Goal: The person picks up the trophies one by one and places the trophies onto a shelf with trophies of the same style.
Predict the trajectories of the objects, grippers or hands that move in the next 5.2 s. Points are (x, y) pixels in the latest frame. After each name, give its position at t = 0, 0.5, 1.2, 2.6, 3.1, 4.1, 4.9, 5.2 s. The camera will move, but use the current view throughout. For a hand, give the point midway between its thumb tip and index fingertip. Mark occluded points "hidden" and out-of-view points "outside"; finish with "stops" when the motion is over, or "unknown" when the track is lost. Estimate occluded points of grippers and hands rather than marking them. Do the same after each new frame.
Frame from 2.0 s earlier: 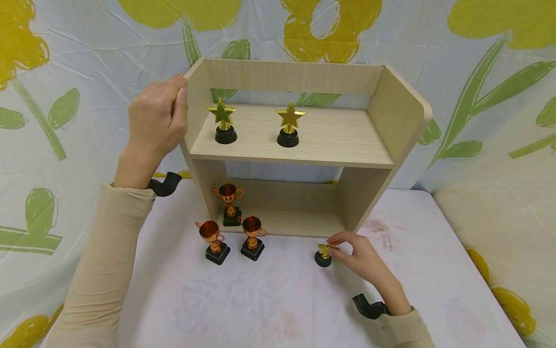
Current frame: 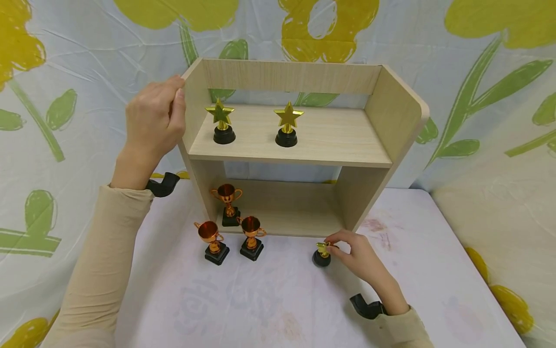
right hand: (335, 247) (336, 247) (336, 246) (340, 243) (342, 241) stops

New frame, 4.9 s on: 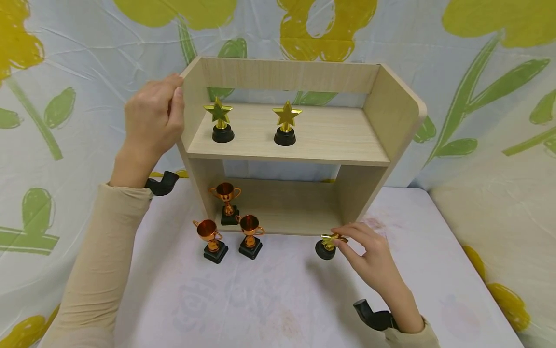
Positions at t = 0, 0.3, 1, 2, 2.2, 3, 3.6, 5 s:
gold star trophy with black base: (328, 246) (328, 245) (329, 247) (332, 244) (333, 243) (335, 238) (337, 236) (340, 228)
right hand: (343, 239) (344, 239) (344, 239) (348, 237) (349, 236) (352, 231) (354, 228) (357, 220)

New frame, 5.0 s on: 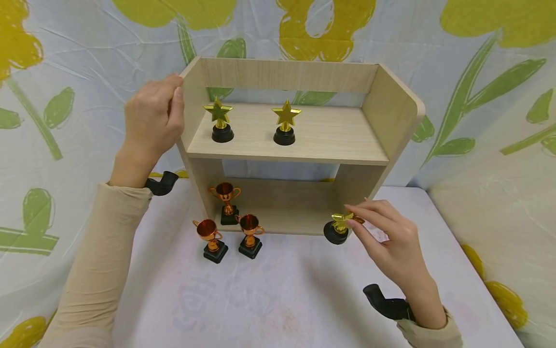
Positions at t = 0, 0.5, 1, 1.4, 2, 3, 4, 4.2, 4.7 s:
gold star trophy with black base: (340, 227) (342, 224) (341, 218) (342, 213) (342, 207) (346, 195) (349, 186) (350, 184) (352, 180)
right hand: (357, 219) (359, 216) (359, 211) (360, 206) (361, 198) (366, 186) (369, 176) (371, 173) (372, 167)

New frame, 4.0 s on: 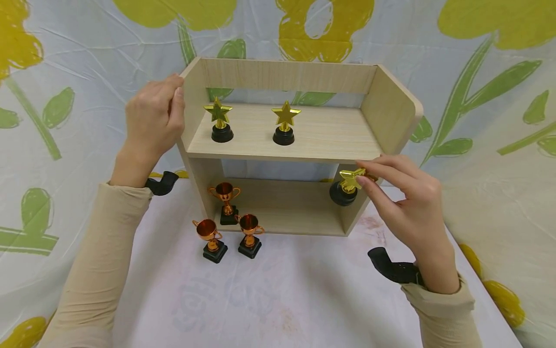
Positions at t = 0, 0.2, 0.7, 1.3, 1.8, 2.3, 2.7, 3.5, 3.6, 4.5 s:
gold star trophy with black base: (348, 186) (349, 183) (351, 179) (353, 168) (355, 158) (355, 150) (354, 144) (352, 141) (352, 140) (356, 134)
right hand: (368, 175) (370, 172) (370, 166) (372, 153) (374, 143) (373, 134) (372, 127) (367, 120) (367, 120) (372, 113)

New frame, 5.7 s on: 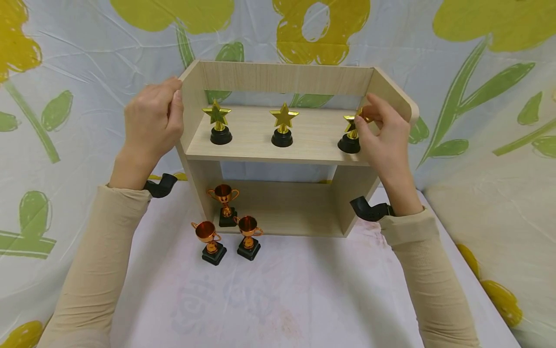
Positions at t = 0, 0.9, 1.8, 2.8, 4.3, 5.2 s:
right hand: (371, 105) (366, 120) (352, 160) (333, 202) (274, 217) (265, 211)

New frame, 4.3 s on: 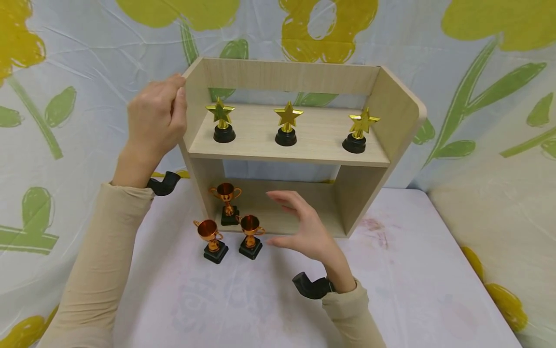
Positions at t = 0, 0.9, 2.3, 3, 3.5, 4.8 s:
right hand: (277, 217) (268, 211) (257, 223) (257, 225) (256, 224) (264, 218)

